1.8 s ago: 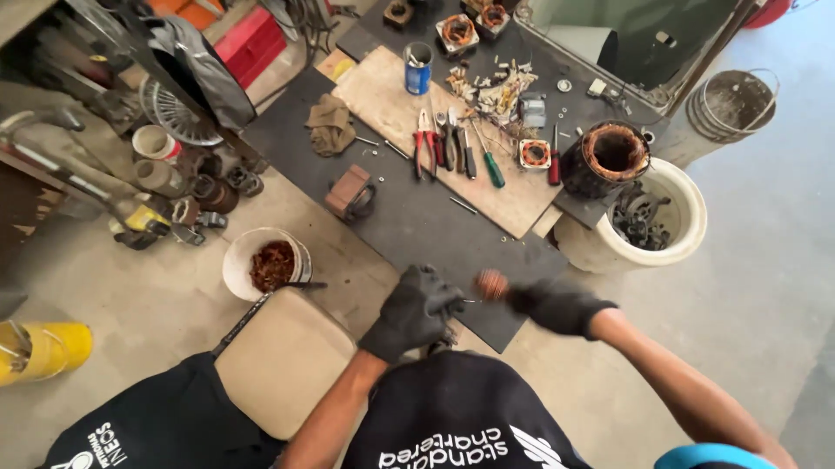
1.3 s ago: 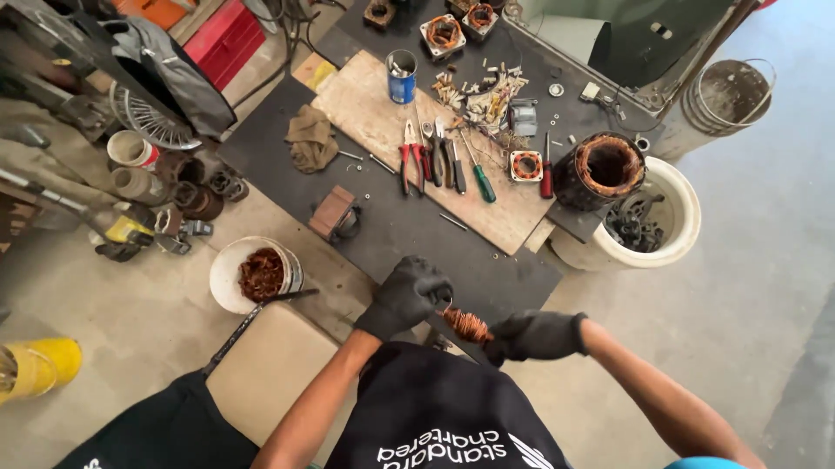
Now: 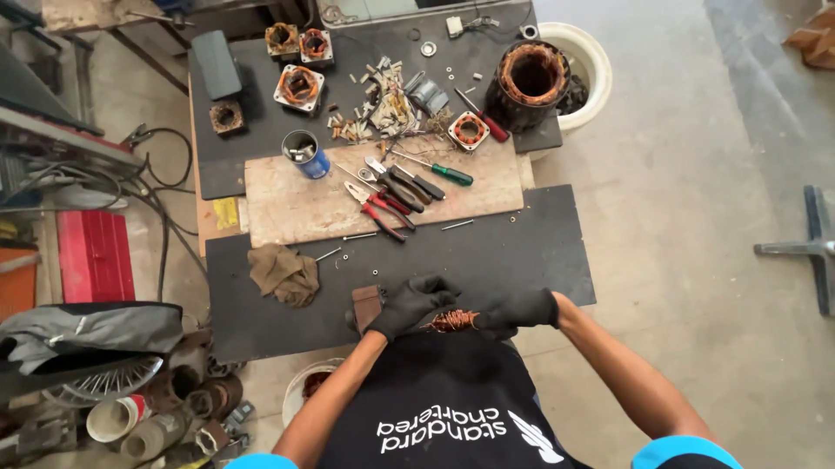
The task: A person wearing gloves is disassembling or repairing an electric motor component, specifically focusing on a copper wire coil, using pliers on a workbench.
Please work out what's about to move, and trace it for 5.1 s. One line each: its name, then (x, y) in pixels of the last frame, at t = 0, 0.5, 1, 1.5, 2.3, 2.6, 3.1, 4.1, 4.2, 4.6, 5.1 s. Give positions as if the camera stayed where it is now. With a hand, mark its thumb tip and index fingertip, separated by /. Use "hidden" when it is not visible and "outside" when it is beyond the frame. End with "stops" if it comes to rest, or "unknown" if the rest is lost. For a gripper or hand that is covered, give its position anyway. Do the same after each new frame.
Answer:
copper wire bundle: (454, 320) (437, 264) (440, 260) (441, 268) (445, 265) (448, 283) (454, 291) (430, 258) (429, 274) stops
left hand: (454, 297)/(455, 292) (436, 292)/(435, 281) (459, 265)/(446, 273) (458, 280)/(442, 275) (459, 276)/(450, 280) (468, 289)/(435, 278) (419, 278)/(409, 270) (319, 314)/(330, 309) (328, 307)/(338, 303) (330, 309)/(337, 307) (337, 313)/(339, 313)
right hand: (473, 323)/(487, 337) (439, 284)/(448, 274) (471, 245)/(455, 241) (456, 249)/(429, 257) (451, 251)/(430, 253) (441, 260)/(432, 262) (447, 246)/(446, 279) (414, 282)/(404, 270) (407, 288)/(402, 272) (407, 294)/(412, 283) (392, 296)/(395, 288)

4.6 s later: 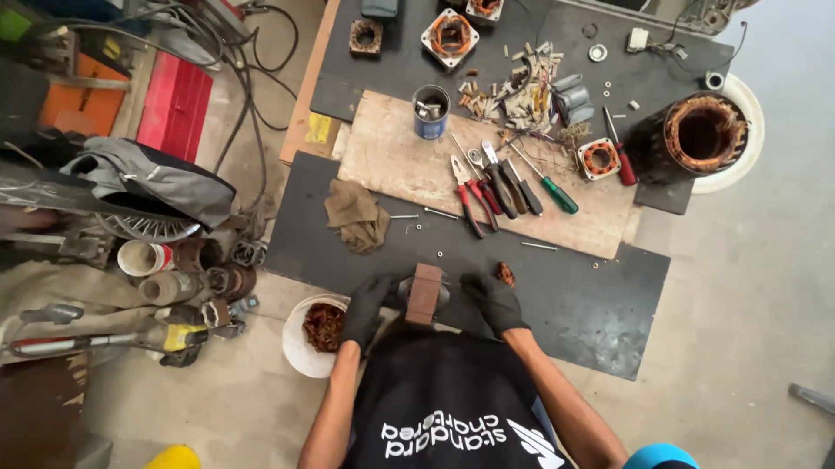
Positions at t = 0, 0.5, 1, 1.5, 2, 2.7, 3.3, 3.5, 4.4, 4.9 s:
left hand: (391, 272)/(395, 271) (397, 279)/(395, 278) (408, 299)/(408, 292) (401, 299)/(405, 294) (391, 273)/(392, 272) (402, 295)/(403, 292) (390, 280)/(390, 281) (399, 281)/(396, 283) (405, 302)/(407, 297) (404, 281)/(399, 279)
right hand: (460, 287)/(467, 276) (445, 281)/(449, 274) (459, 291)/(466, 287) (446, 296)/(451, 287) (449, 284)/(452, 280) (453, 294)/(458, 290) (452, 289)/(453, 283) (446, 277)/(451, 276) (448, 298)/(452, 292) (439, 281)/(443, 279)

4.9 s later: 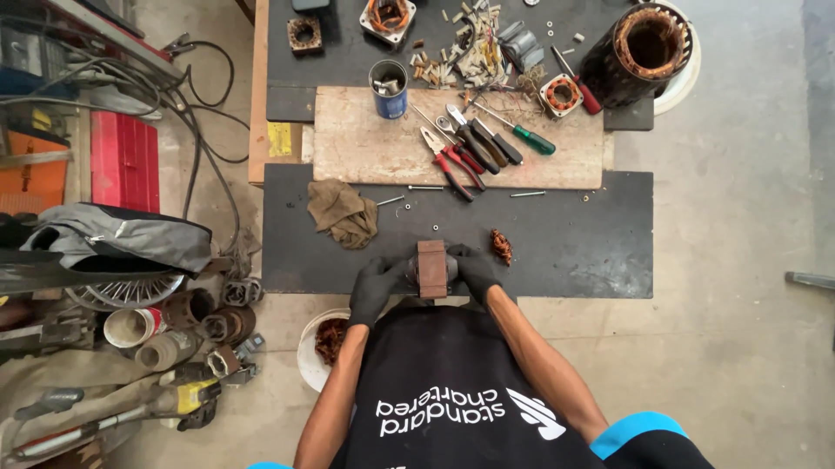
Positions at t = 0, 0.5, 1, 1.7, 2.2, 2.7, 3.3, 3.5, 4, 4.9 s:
left hand: (410, 260)/(403, 261) (411, 274)/(413, 274) (420, 288)/(419, 277) (419, 262)/(407, 260) (414, 279)/(411, 278) (418, 280)/(417, 271) (413, 264)/(405, 263) (407, 265)/(405, 265) (410, 285)/(414, 282) (403, 265)/(402, 261)
right hand: (441, 256)/(444, 254) (456, 254)/(459, 253) (455, 267)/(458, 261) (437, 249)/(440, 248) (456, 265)/(455, 264) (457, 264)/(456, 257) (439, 254)/(440, 250) (452, 256)/(452, 252) (456, 267)/(461, 263) (460, 251)/(452, 247)

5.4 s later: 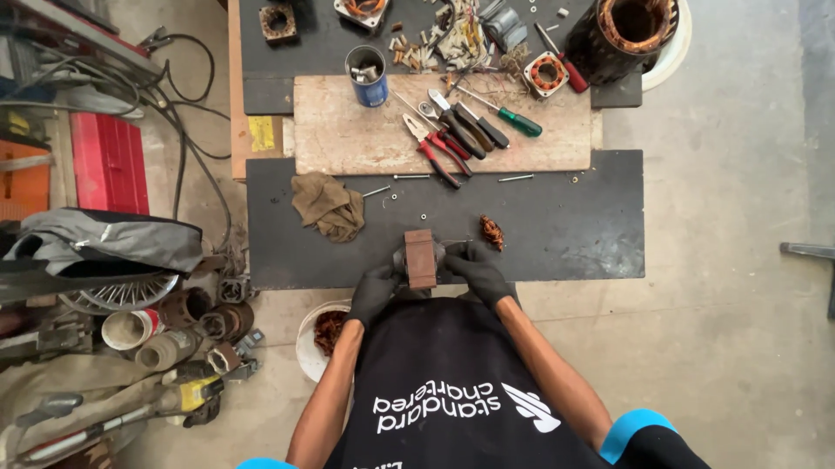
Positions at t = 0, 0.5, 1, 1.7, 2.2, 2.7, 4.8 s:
copper wire bundle: (492, 232) (492, 232) (492, 232) (515, 228) (765, 240) outside hidden
left hand: (398, 273)/(402, 275) (384, 252)/(384, 247) (394, 259)/(393, 257) (401, 264)/(404, 259) (377, 252)/(380, 241) (604, 285)/(606, 236) (301, 173)/(299, 165)
right hand: (441, 258)/(444, 254) (439, 241)/(442, 237) (453, 241)/(452, 233) (500, 232)/(512, 223) (756, 236)/(757, 232) outside outside

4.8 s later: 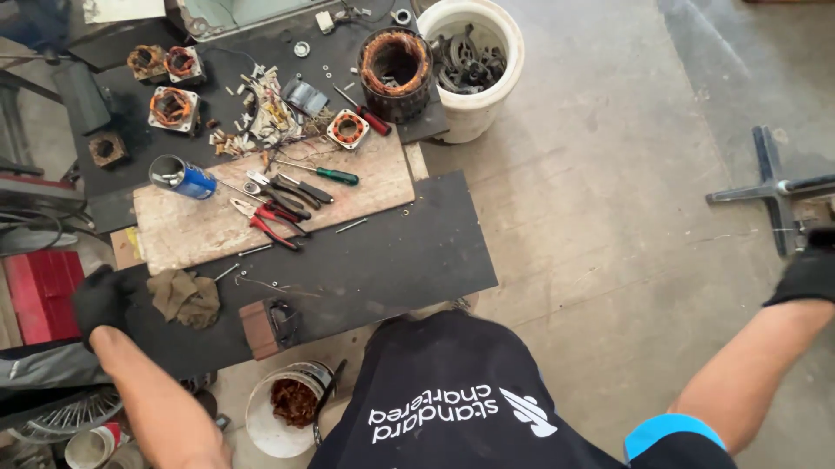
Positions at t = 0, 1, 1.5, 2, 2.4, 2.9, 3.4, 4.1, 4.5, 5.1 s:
copper wire bundle: hidden (411, 256) (438, 265) (438, 309) (432, 260) (447, 237) (432, 344) (435, 328) stops
left hand: (119, 279)/(119, 272) (419, 230)/(432, 224) (415, 293)/(418, 282) (414, 304)/(427, 297) (414, 308)/(423, 297) (414, 307)/(424, 294) (402, 286)/(417, 288) (419, 281)/(422, 288) (411, 285)/(407, 286) (417, 280)/(408, 292)
right hand: outside (449, 260)/(439, 272) (457, 287)/(458, 285) (479, 322)/(469, 314) (464, 281)/(452, 267) (482, 277)/(471, 266) (483, 325)/(471, 330) (488, 322)/(475, 321) (499, 310)/(485, 317) (494, 306)/(483, 317)

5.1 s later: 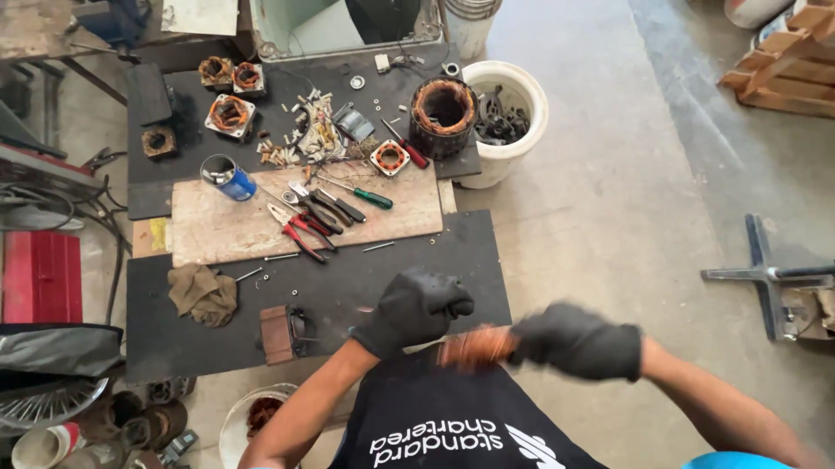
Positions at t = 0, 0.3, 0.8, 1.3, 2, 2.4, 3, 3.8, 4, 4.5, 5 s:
copper wire bundle: (476, 348) (473, 367) (488, 251) (435, 261) (386, 270) (372, 324) (356, 292) (382, 304) (383, 291) (379, 273) (379, 285)
left hand: (463, 301)/(453, 311) (457, 303)/(464, 306) (448, 304)/(444, 309) (427, 296)/(431, 292) (376, 313)/(385, 300) (364, 310)/(367, 304) (355, 285)/(356, 286) (384, 318)/(362, 287) (343, 324)/(325, 290) (229, 314)/(234, 311) (251, 318)/(262, 314)
right hand: (530, 337)/(519, 346) (535, 349)/(508, 352) (519, 299)/(507, 296) (461, 284)/(451, 284) (397, 282)/(400, 294) (391, 324)/(395, 327) (387, 298)/(379, 283) (369, 281)/(374, 286) (372, 270)/(372, 281) (370, 270)/(383, 260) (337, 304)/(337, 297)

